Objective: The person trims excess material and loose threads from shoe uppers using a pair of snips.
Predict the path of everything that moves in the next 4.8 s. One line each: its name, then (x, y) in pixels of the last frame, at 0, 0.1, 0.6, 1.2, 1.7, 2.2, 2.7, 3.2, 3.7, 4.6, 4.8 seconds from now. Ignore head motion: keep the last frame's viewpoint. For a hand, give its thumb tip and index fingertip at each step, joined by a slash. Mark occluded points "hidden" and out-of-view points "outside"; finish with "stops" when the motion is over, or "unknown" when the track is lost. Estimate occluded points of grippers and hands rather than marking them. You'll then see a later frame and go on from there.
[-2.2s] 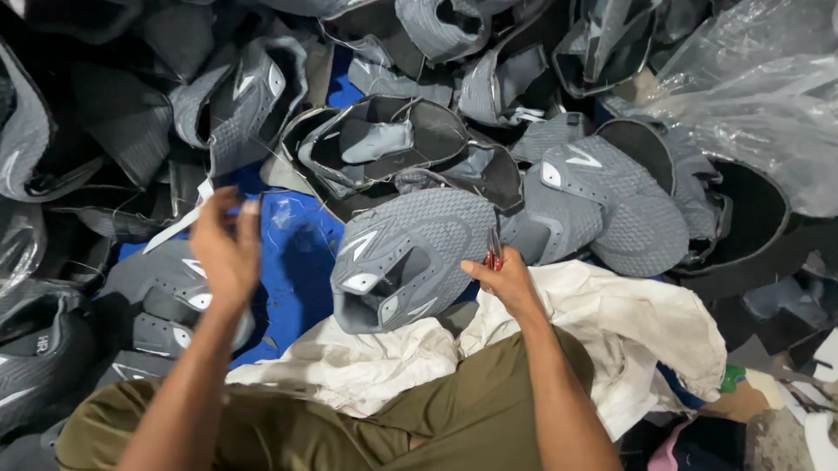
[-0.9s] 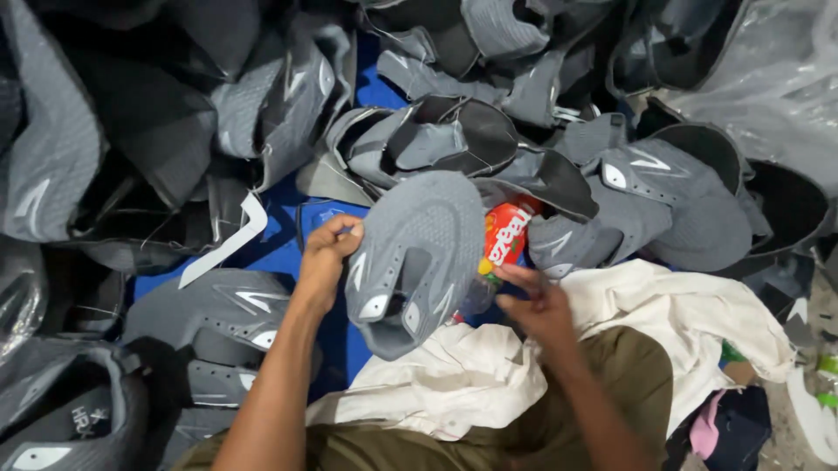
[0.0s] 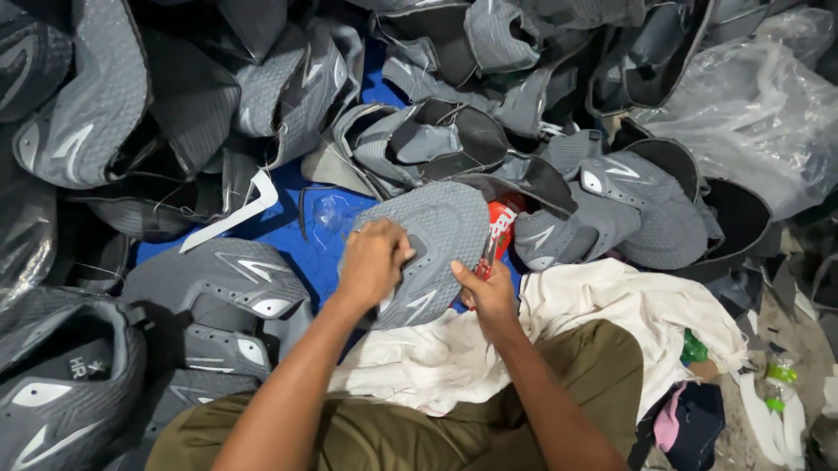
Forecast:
grey shoe upper with black lining: (426, 251) (424, 251) (422, 247) (426, 248) (429, 248) (429, 249) (435, 252) (425, 271) (420, 275) (417, 272) (413, 273)
red-handled thread snips: (487, 258) (489, 257) (484, 257) (507, 260) (457, 271) (451, 275) (507, 242) (488, 247) (459, 248) (473, 238) (472, 243)
left hand: (410, 250)/(402, 250) (389, 232)/(384, 232) (411, 262)/(398, 253) (406, 268)/(390, 264) (411, 291)/(405, 281) (410, 293)/(405, 285) (414, 270)/(396, 239) (400, 257)/(399, 251) (401, 244)/(393, 246) (392, 238)/(388, 237) (399, 235)/(394, 216)
right hand: (455, 265)/(465, 272) (459, 264)/(469, 271) (454, 264)/(466, 273) (485, 260)/(488, 257) (446, 279)/(461, 259) (435, 288)/(459, 266) (479, 248)/(494, 221) (463, 260)/(476, 219) (450, 262)/(457, 231) (452, 251)/(467, 214) (448, 257)/(451, 220)

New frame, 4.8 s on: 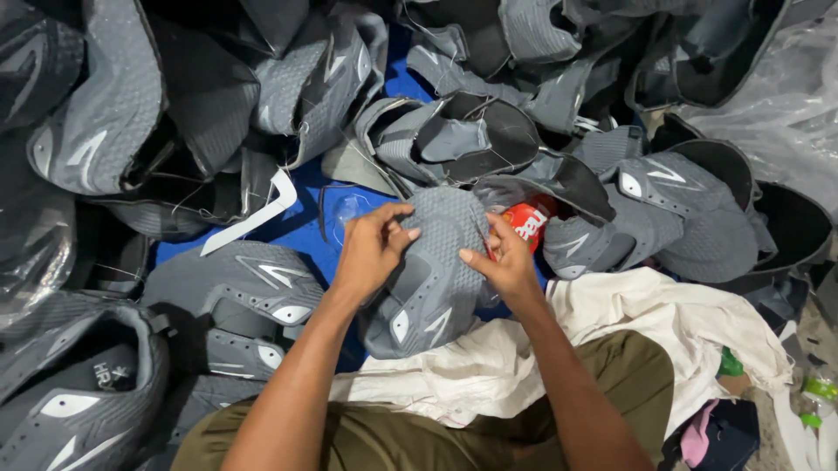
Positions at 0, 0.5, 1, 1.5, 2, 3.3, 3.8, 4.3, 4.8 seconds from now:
grey shoe upper with black lining: (427, 271) (428, 278) (433, 272) (442, 270) (463, 269) (444, 209) (416, 164) (414, 157) (403, 145)
red-handled thread snips: (490, 242) (489, 247) (514, 249) (532, 245) (574, 234) (542, 230) (521, 264) (502, 275) (464, 252)
left hand: (414, 232)/(410, 211) (415, 232)/(410, 235) (272, 178)/(245, 165) (415, 235)/(416, 228) (396, 206)/(406, 220) (371, 185)/(385, 177) (362, 197)/(370, 157) (364, 199)/(369, 157) (377, 216)/(377, 164)
right hand: (464, 255)/(469, 217) (464, 265)/(462, 222) (490, 265)/(491, 226) (510, 259)/(516, 255) (543, 247)/(555, 235) (516, 246)/(526, 253) (489, 271)/(495, 251) (484, 273)/(487, 273) (476, 258)/(458, 233)

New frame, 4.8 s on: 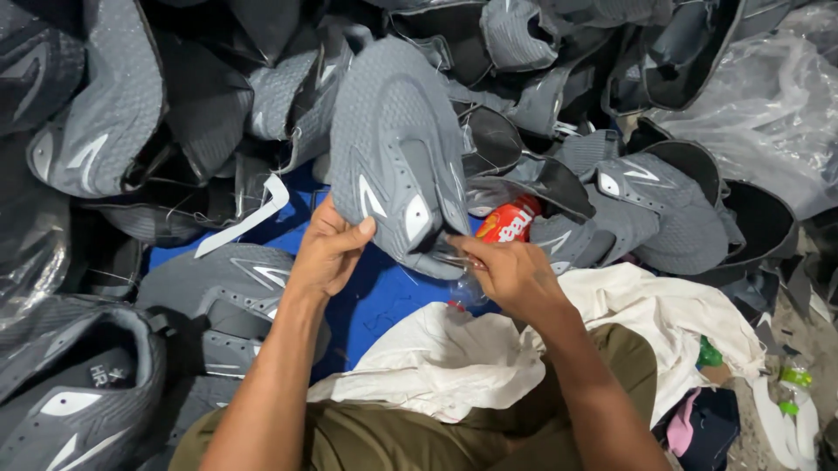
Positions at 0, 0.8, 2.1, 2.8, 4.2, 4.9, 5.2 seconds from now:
grey shoe upper with black lining: (398, 157) (371, 144) (363, 143) (407, 196) (440, 259) (414, 211) (405, 221)
red-handled thread snips: (458, 256) (460, 352) (499, 322) (494, 233) hidden (471, 257) (434, 250)
left hand: (375, 224)/(373, 176) (352, 210)/(342, 159) (351, 206)/(345, 171) (385, 241)/(375, 172) (342, 196)/(379, 210) (361, 212)/(337, 179) (352, 224)/(358, 204)
right hand: (470, 263)/(452, 239) (474, 360)/(465, 349) (468, 336)/(470, 337) (490, 222)/(472, 223) (526, 284)/(514, 272) (456, 260)/(447, 254) (417, 264)/(427, 243)

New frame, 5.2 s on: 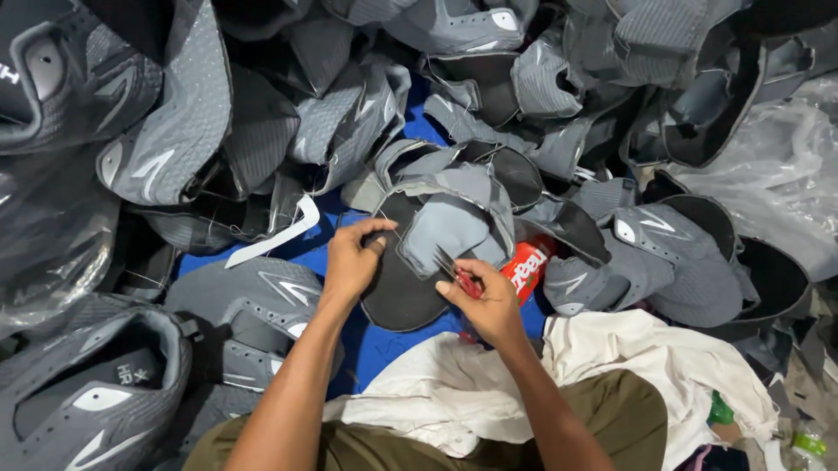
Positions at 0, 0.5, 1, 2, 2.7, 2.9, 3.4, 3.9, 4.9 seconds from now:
grey shoe upper with black lining: (435, 245) (430, 253) (430, 255) (432, 253) (432, 252) (433, 252) (433, 258) (435, 257) (465, 265)
red-handled thread snips: (460, 275) (440, 285) (422, 276) (415, 277) (415, 276) (414, 275) (464, 302) (512, 293) (552, 280)
left hand: (383, 243)/(391, 224) (403, 255)/(392, 245) (392, 237)/(387, 242) (400, 242)/(392, 260) (399, 245)/(389, 268) (401, 247)/(391, 267) (343, 197)/(347, 219) (406, 256)/(394, 234) (414, 233)/(404, 208)
right hand: (442, 287)/(452, 268) (434, 299)/(445, 278) (417, 288)/(433, 283) (413, 283)/(425, 281) (414, 287)/(427, 282) (414, 283)/(426, 282) (445, 314)/(471, 305) (492, 301)/(497, 291) (518, 280)/(528, 300)

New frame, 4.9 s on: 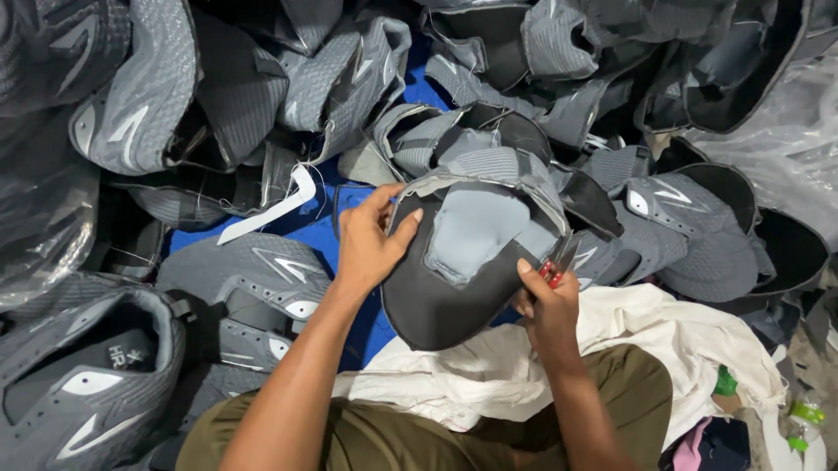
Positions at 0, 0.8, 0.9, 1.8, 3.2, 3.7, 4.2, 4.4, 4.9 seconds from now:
grey shoe upper with black lining: (469, 249) (469, 260) (471, 259) (450, 242) (454, 218) (455, 206) (398, 177) (391, 171) (443, 182)
red-handled thread snips: (558, 264) (549, 267) (549, 267) hidden (508, 230) (528, 227) (524, 233) (517, 247) (505, 250)
left hand: (416, 215)/(406, 188) (358, 183)/(369, 199) (342, 178)/(355, 193) (404, 205)/(409, 200) (395, 194)/(402, 186) (401, 206)/(408, 186) (353, 176)/(383, 171) (326, 166)/(372, 162) (383, 228)/(413, 208)
right hand: (523, 264)/(533, 285) (518, 268)/(524, 286) (521, 267)/(527, 286) (517, 264)/(507, 266) (485, 220)/(488, 220) (489, 233)/(496, 237) (493, 239)/(491, 240) (487, 252)/(488, 252) (471, 260)/(485, 253)

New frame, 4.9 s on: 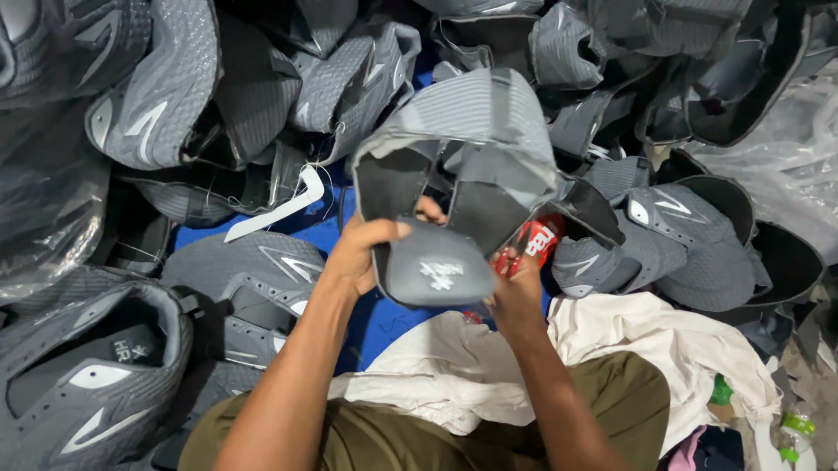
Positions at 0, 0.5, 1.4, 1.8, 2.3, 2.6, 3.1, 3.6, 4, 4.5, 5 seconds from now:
grey shoe upper with black lining: (454, 186) (469, 192) (458, 186) (467, 193) (469, 197) (452, 188) (431, 188) (443, 187) (467, 194) (572, 257) hidden
red-handled thread snips: (512, 255) (546, 252) (508, 230) (476, 199) (482, 204) (513, 225) (546, 259) (539, 232) (531, 254) (677, 266) hidden
left hand: (396, 229)/(425, 210) (413, 254)/(442, 201) (416, 250)/(437, 199) (420, 252)/(436, 200) (422, 254)/(431, 187) (412, 245)/(427, 196) (377, 190)/(404, 185) (402, 207)/(408, 189) (421, 218)/(430, 197) (407, 193)/(423, 177) (414, 193)/(416, 180)
right hand: (478, 264)/(493, 257) (507, 254)/(509, 253) (496, 238)/(515, 210) (470, 211)/(482, 192) (476, 210)/(486, 196) (496, 233)/(514, 214) (528, 262)/(512, 258) (508, 234)/(508, 229) (503, 258)/(511, 251) (640, 283)/(649, 266) (576, 162)/(548, 149)

